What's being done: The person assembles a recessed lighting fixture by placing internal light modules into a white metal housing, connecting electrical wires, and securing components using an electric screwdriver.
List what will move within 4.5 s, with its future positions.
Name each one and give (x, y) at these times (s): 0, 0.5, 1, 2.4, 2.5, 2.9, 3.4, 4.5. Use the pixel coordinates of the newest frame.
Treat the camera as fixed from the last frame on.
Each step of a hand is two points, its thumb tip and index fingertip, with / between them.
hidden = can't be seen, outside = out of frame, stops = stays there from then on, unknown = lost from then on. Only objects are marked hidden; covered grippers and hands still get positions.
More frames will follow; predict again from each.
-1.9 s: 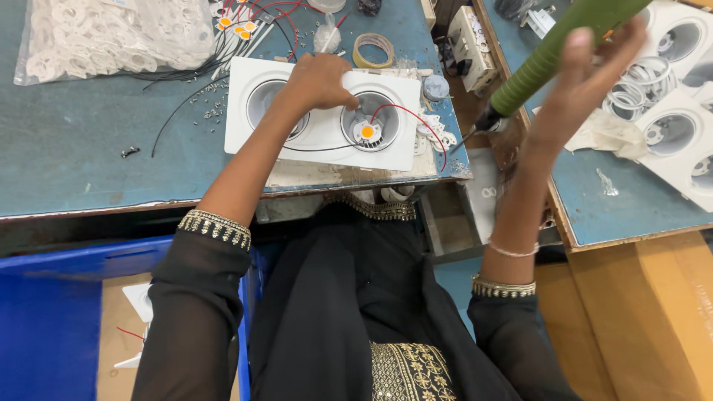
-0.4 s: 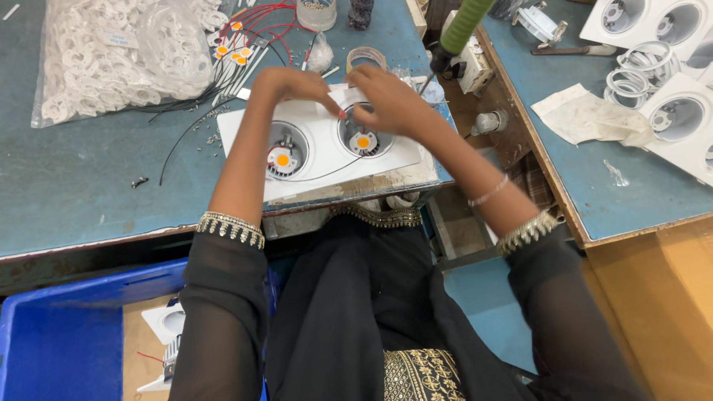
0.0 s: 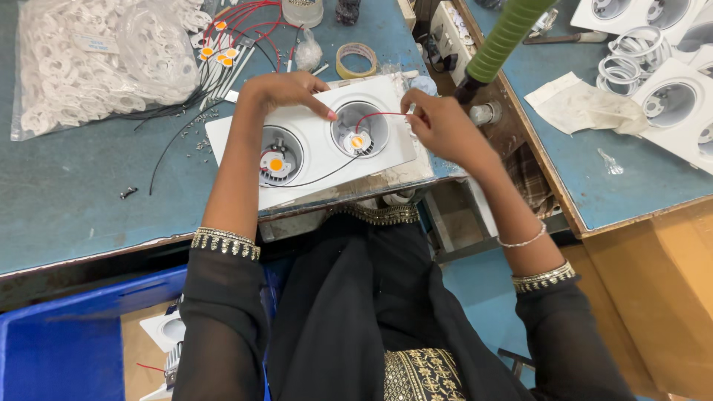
right hand: (409, 120)/(405, 114) (386, 124)/(379, 117) (362, 130)/(362, 123) (350, 131)/(351, 133) (350, 131)/(350, 132) (350, 128)/(349, 132) (351, 122)/(351, 125) (353, 122)/(350, 121)

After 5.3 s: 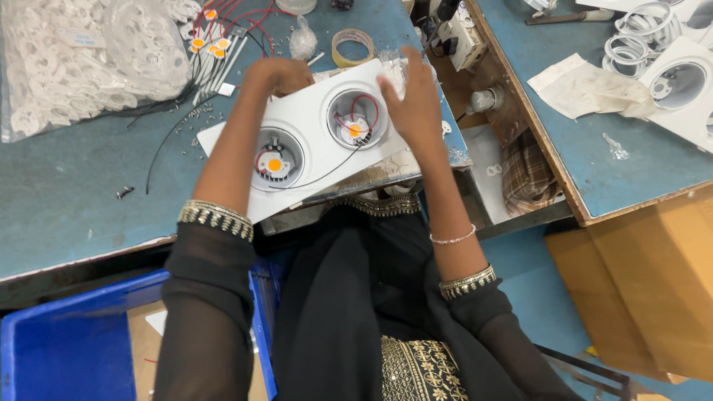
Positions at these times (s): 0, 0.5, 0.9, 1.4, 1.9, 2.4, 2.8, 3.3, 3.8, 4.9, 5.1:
left hand: (307, 99)/(307, 99) (234, 22)/(235, 20) (331, 84)/(312, 82) (337, 101)/(310, 106) (336, 96)/(323, 85) (332, 89)/(323, 81) (313, 99)/(323, 97) (305, 91)/(312, 75) (305, 103)/(312, 96) (299, 94)/(301, 90) (279, 67)/(279, 72)
right hand: (377, 81)/(391, 62) (376, 100)/(386, 87) (359, 141)/(367, 110) (415, 89)/(404, 93) (360, 130)/(359, 140) (354, 122)/(353, 127) (346, 126)/(351, 121) (353, 71)/(359, 52) (349, 94)/(358, 79) (359, 113)/(363, 68) (362, 118)/(368, 76)

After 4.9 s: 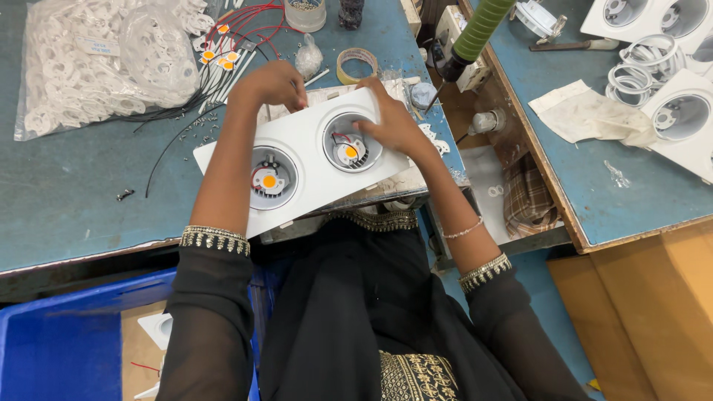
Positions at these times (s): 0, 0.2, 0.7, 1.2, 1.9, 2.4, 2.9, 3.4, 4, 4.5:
white twin-socket light fixture with wires: (305, 158) (300, 161) (305, 159) (310, 136) (310, 139) (303, 142) stops
thin white wire sleeve: hidden hidden hidden hidden hidden hidden (355, 21) (401, 66) (399, 15) outside
left hand: (299, 107)/(301, 103) (281, 80)/(281, 86) (290, 91)/(271, 72) (239, 145)/(235, 120) (180, 91)/(184, 92) (246, 75)/(235, 63) (342, 29)/(343, 34) (344, 78)/(325, 92) (332, 59)/(339, 63) (319, 37)/(331, 40)
right hand: (356, 128)/(362, 84) (359, 134)/(366, 93) (370, 142)/(377, 99) (371, 129)/(378, 98) (402, 103)/(399, 96) (446, 141)/(447, 133) (368, 101)/(367, 81) (371, 105)/(363, 107) (371, 49)/(361, 62) outside

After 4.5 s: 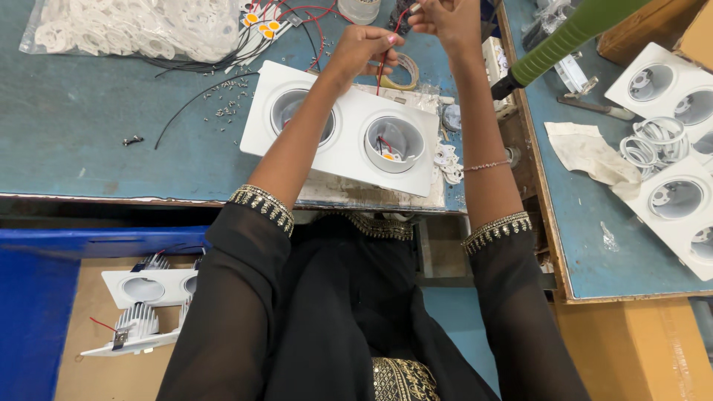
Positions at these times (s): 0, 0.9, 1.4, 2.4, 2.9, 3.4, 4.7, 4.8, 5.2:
thin white wire sleeve: (419, 6) (416, 10) (422, 12) (443, 11) (444, 8) (428, 19) (410, 39) (400, 44) (390, 59)
left hand: (393, 37)/(400, 43) (394, 38)/(398, 46) (394, 40)/(384, 36) (395, 40)/(380, 33) (396, 95)/(385, 95) (383, 100)/(368, 97) (383, 105)/(383, 104) (384, 100)/(385, 102) (370, 68)/(342, 35)
right hand: outside (413, 3)/(411, 7) (407, 22)/(406, 28) (408, 24)/(410, 43) (408, 38)/(415, 52) (397, 41)/(405, 58) (390, 63)/(402, 76) (384, 74)/(395, 90) (379, 110)/(372, 117)

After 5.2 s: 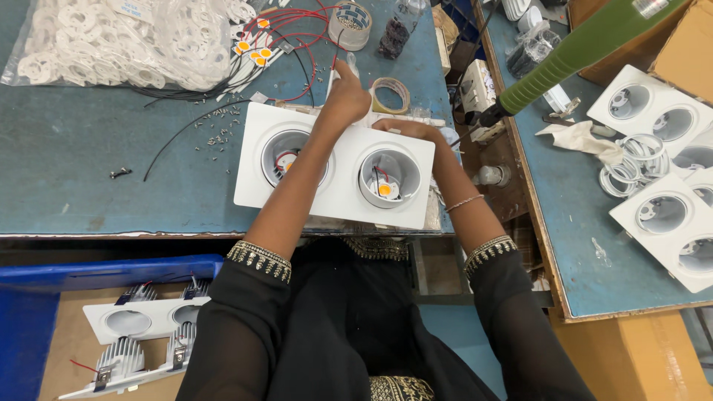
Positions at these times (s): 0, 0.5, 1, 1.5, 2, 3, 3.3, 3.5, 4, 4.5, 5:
white twin-socket light fixture with wires: (336, 167) (337, 163) (337, 162) (339, 160) (340, 162) (337, 160) (337, 160) (339, 161) (338, 160) (339, 161) (358, 155)
thin white wire sleeve: (384, 88) (372, 102) hidden hidden hidden hidden hidden hidden hidden hidden hidden
left hand: (363, 94)/(336, 64) (358, 94)/(339, 65) (363, 95)/(352, 77) (362, 95)/(357, 79) (362, 96)/(358, 81) (362, 93)/(358, 81) (362, 94)/(358, 82) (362, 92)/(359, 81) (362, 90)/(359, 81) (362, 87)/(363, 80) (346, 154)/(347, 145)
right hand: (373, 135)/(366, 142) (370, 125)/(364, 128) (378, 130)/(358, 127) (380, 142)/(359, 142) (382, 134)/(361, 137) (384, 127)/(361, 133) (389, 123)/(364, 134) (386, 123)/(361, 135) (391, 114)/(364, 131) (445, 153)/(422, 165) (407, 169)/(411, 156)

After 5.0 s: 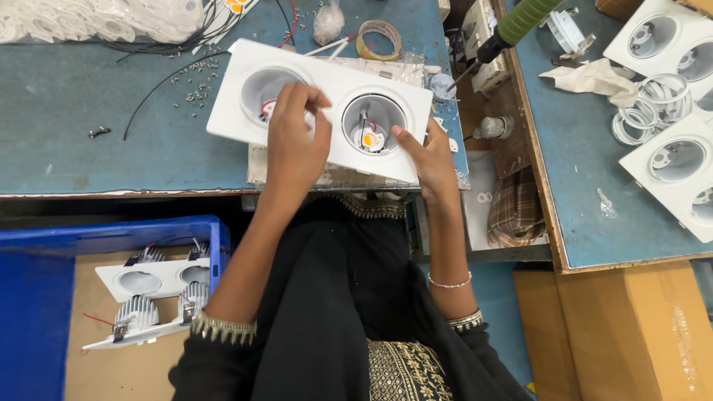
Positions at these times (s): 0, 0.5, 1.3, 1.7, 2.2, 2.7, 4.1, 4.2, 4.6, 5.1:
left hand: (322, 115)/(323, 104) (355, 137)/(350, 143) (340, 139)/(343, 144) (343, 139)/(347, 143) (354, 126)/(353, 127) (359, 124)/(357, 128) (361, 128)/(357, 126) (360, 140)/(357, 139) (353, 141)/(346, 152) (352, 140)/(346, 154)
right hand: (393, 130)/(400, 115) (382, 151)/(392, 134) (388, 150)/(395, 134) (388, 147)/(396, 132) (385, 138)/(378, 126) (377, 144)/(372, 130) (379, 147)/(375, 137) (378, 147)/(375, 139) (416, 92)/(405, 85) (391, 82)/(375, 83)

